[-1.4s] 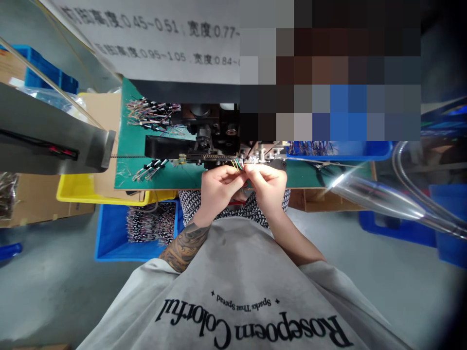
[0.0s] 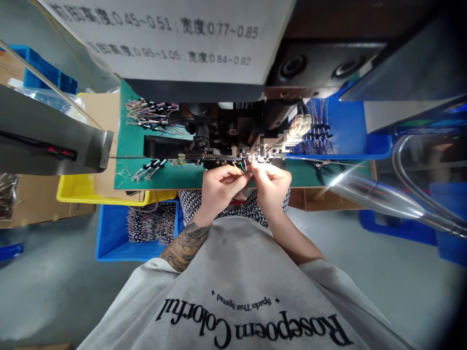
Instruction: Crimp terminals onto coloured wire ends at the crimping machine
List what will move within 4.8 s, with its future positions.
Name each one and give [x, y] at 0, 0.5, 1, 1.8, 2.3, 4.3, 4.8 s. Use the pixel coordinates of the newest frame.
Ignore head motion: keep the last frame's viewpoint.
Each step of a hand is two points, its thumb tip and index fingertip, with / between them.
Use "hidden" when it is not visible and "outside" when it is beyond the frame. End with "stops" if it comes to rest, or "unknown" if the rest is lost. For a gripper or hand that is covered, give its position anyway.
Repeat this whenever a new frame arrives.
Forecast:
multicoloured wire harness with black sleeve: [240, 168] [239, 165] [240, 165] [240, 167] [241, 169] hidden [332, 138]
left hand: [253, 176]/[244, 179] [248, 174]/[245, 175] [248, 174]/[244, 176] [248, 173]/[243, 176] [253, 178]/[245, 178] [165, 161]/[161, 158] [167, 166]/[164, 161]
right hand: [253, 162]/[246, 176] [249, 164]/[242, 173] [252, 160]/[253, 181] [251, 162]/[244, 172] [250, 162]/[245, 173] [383, 139]/[385, 141] [335, 137]/[339, 140]

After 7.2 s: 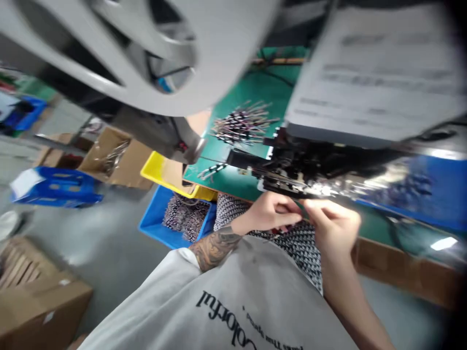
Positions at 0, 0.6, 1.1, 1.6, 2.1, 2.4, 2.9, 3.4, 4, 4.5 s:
multicoloured wire harness with black sleeve: [298, 208] [300, 200] [298, 194] [296, 192] [299, 195] [300, 193] [300, 195] [301, 194] [299, 194] [298, 191]
right hand: [304, 201]/[304, 205] [312, 198]/[304, 194] [312, 193]/[300, 201] [312, 190]/[298, 197] [308, 195]/[299, 200] [310, 196]/[301, 202] [312, 193]/[303, 203] [314, 191]/[303, 200] [313, 191]/[301, 201] [308, 193]/[299, 205]

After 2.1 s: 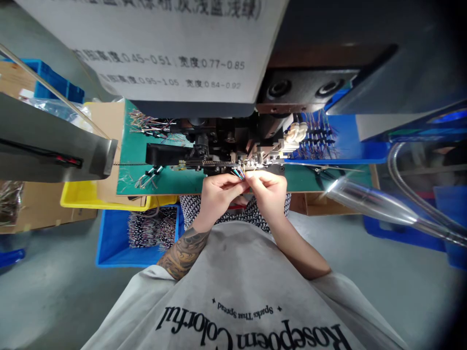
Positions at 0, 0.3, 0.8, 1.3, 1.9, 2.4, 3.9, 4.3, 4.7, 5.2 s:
right hand: [246, 173]/[242, 180] [248, 173]/[243, 181] [249, 170]/[245, 182] [250, 168]/[244, 179] [249, 168]/[243, 180] [245, 171]/[243, 184] [249, 166]/[254, 188] [245, 172]/[242, 184] [249, 167]/[244, 179] [249, 169]/[243, 183]

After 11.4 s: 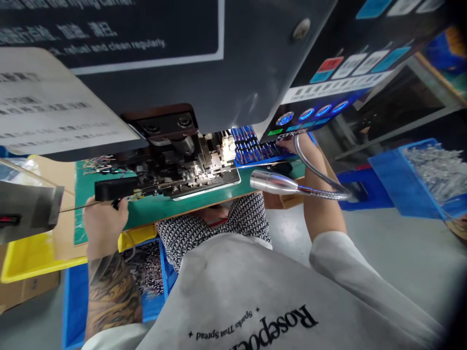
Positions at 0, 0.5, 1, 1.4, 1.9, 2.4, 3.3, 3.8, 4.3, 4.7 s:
multicoloured wire harness with black sleeve: hidden hidden [125, 215] [138, 231] [210, 208] [199, 191] [196, 187] [199, 190] stops
left hand: [124, 200]/[116, 201] [123, 200]/[120, 202] [127, 213]/[132, 209] [153, 222]/[156, 225] [213, 210]/[213, 208] [205, 195]/[205, 195] stops

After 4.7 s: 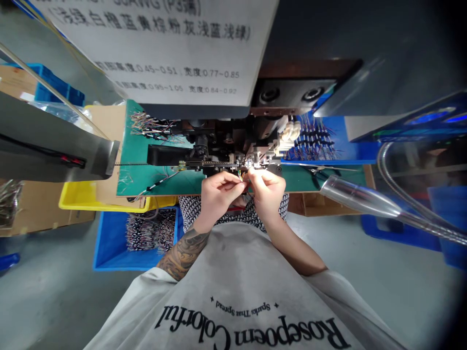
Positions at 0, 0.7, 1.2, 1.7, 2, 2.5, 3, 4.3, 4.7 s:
right hand: [249, 169]/[245, 182] [243, 176]/[237, 179] [247, 174]/[241, 180] [248, 170]/[246, 183] [249, 168]/[245, 181] [248, 170]/[245, 181] [246, 171]/[241, 177] [248, 167]/[244, 176] [245, 170]/[242, 183]

